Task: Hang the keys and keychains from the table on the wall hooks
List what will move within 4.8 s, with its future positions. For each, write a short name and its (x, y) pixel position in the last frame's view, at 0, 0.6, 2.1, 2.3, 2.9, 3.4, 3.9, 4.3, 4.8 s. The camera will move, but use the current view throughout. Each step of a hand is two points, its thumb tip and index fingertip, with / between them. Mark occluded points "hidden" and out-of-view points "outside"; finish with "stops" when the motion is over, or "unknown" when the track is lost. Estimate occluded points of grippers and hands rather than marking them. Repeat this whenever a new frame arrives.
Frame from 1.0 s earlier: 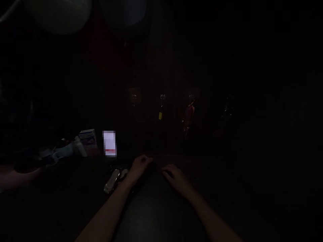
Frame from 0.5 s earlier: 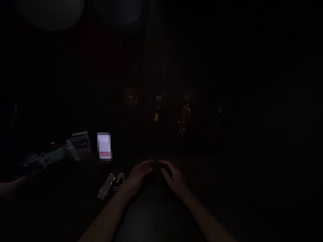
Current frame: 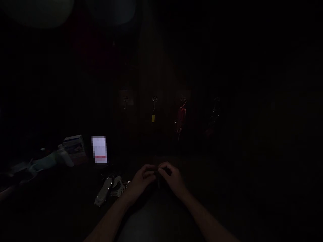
small dark key bunch: (158, 176) (155, 172) (155, 113) (155, 114) stops
left hand: (156, 178)/(156, 169) (152, 168)/(153, 168) (146, 165)/(147, 164) (146, 165)/(147, 164) (146, 165)/(147, 163) (146, 165)/(147, 164) (134, 161)/(136, 158) (123, 168)/(125, 162) (132, 170)/(134, 165)
right hand: (159, 168)/(159, 171) (161, 165)/(161, 169) (156, 105)/(156, 108) (156, 105)/(156, 109) (159, 120)/(158, 119) (162, 152)/(161, 151) (165, 163)/(163, 164) (164, 165)/(162, 166) (162, 168)/(158, 168)

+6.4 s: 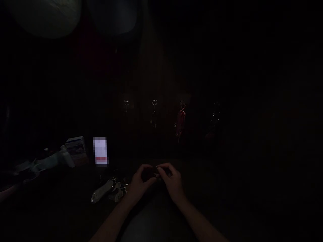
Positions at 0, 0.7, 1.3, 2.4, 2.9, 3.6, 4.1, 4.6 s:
small keys on a ring: (156, 173) (155, 173) (156, 176) (160, 126) (156, 117) stops
metal key bunch: hidden hidden hidden hidden hidden hidden (117, 195) (126, 188)
left hand: (155, 178)/(152, 169) (153, 174)/(156, 171) (152, 172)/(155, 169) (149, 169)/(150, 170) (149, 168)/(150, 170) (148, 168)/(150, 170) (149, 173)/(151, 174) (131, 168)/(136, 164)
right hand: (159, 168)/(158, 169) (159, 169)/(156, 167) (158, 168)/(158, 169) (161, 122)/(162, 123) (156, 109)/(157, 111) (159, 130)/(159, 130) (162, 164)/(161, 164) (161, 170)/(158, 171)

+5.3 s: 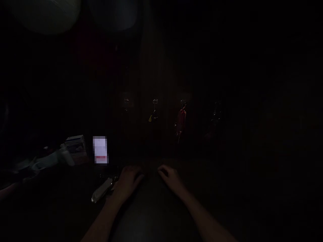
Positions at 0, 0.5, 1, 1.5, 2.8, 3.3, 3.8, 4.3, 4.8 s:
metal key bunch: (139, 177) (149, 173) (153, 174) (149, 176) (150, 174) (158, 172) (164, 166) (162, 141) (158, 121)
left hand: (143, 175)/(145, 175) (147, 170)/(148, 172) (151, 177)/(152, 171) (147, 168)/(149, 173) (148, 170)/(148, 168) (147, 170)/(149, 170) (147, 174)/(150, 175) stops
right hand: (160, 171)/(156, 172) (156, 171)/(152, 168) (157, 168)/(156, 170) (152, 174)/(153, 165) (157, 170)/(155, 173) (161, 165)/(160, 168) (167, 155)/(166, 158) (166, 132)/(166, 135) (161, 111)/(161, 115)

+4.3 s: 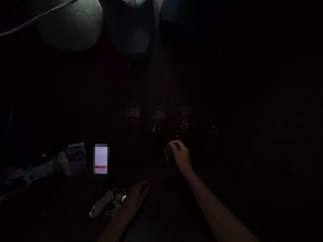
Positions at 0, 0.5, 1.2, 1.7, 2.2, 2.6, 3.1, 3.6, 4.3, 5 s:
metal key bunch: (168, 152) (164, 132) (160, 131) stops
bunch of round-headed silver keys: (117, 207) (117, 207) (117, 207) (117, 207) (117, 207) (125, 202) (135, 196) (145, 190) (150, 181) (157, 189)
left hand: (149, 187)/(152, 188) (148, 187)/(153, 189) (148, 188)/(152, 189) (148, 189)/(153, 190) (149, 190)/(153, 188) (129, 181)/(132, 181) (133, 194)/(136, 186) (148, 192)/(152, 183) (151, 182)/(148, 177) (156, 186)/(158, 183)
right hand: (170, 143)/(169, 146) (166, 123)/(166, 126) (162, 125)/(162, 127) (166, 148)/(165, 148) (166, 175)/(165, 176) (165, 179)/(163, 180) (163, 181)/(161, 182) (157, 190)/(152, 189) (155, 187)/(153, 187) (160, 177)/(159, 180)

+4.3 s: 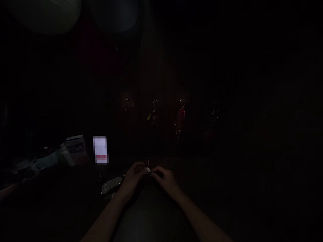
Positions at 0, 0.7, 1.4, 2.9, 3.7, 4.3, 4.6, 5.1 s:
bunch of round-headed silver keys: (148, 169) (154, 175) (149, 172) (150, 172) (166, 124) (157, 118) (155, 119) (157, 118)
left hand: (148, 169)/(146, 165) (152, 173)/(155, 170) (147, 168)/(149, 167) (149, 168)/(151, 168) (147, 167)/(149, 170) stops
right hand: (152, 173)/(151, 174) (157, 164)/(156, 168) (154, 168)/(155, 162) (157, 166)/(155, 168) (166, 115)/(165, 117) (157, 108)/(156, 111) (158, 113)/(158, 113) (161, 135)/(160, 133)

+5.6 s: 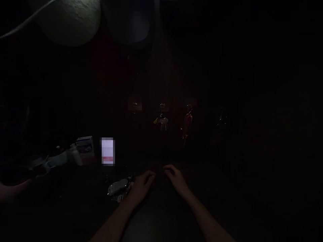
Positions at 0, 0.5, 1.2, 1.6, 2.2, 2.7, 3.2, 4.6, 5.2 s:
slim silver keys on a ring: (119, 199) (119, 199) (119, 199) (119, 199) (142, 184) (149, 182) (151, 182) (156, 178) (147, 171)
left hand: (154, 175)/(157, 178) (143, 172)/(146, 170) (118, 178)/(126, 174) (125, 189)/(130, 182) (148, 184)/(151, 185) (153, 183)/(155, 184) (152, 173)/(153, 176) (156, 178)/(157, 173) (149, 172)/(150, 172)
right hand: (165, 169)/(163, 168) (163, 172)/(161, 173) (163, 172)/(160, 174) (163, 173)/(160, 174) (162, 174)/(159, 175) (162, 175)/(159, 176) (159, 174)/(156, 173) (158, 175)/(156, 176) (162, 172)/(159, 173)

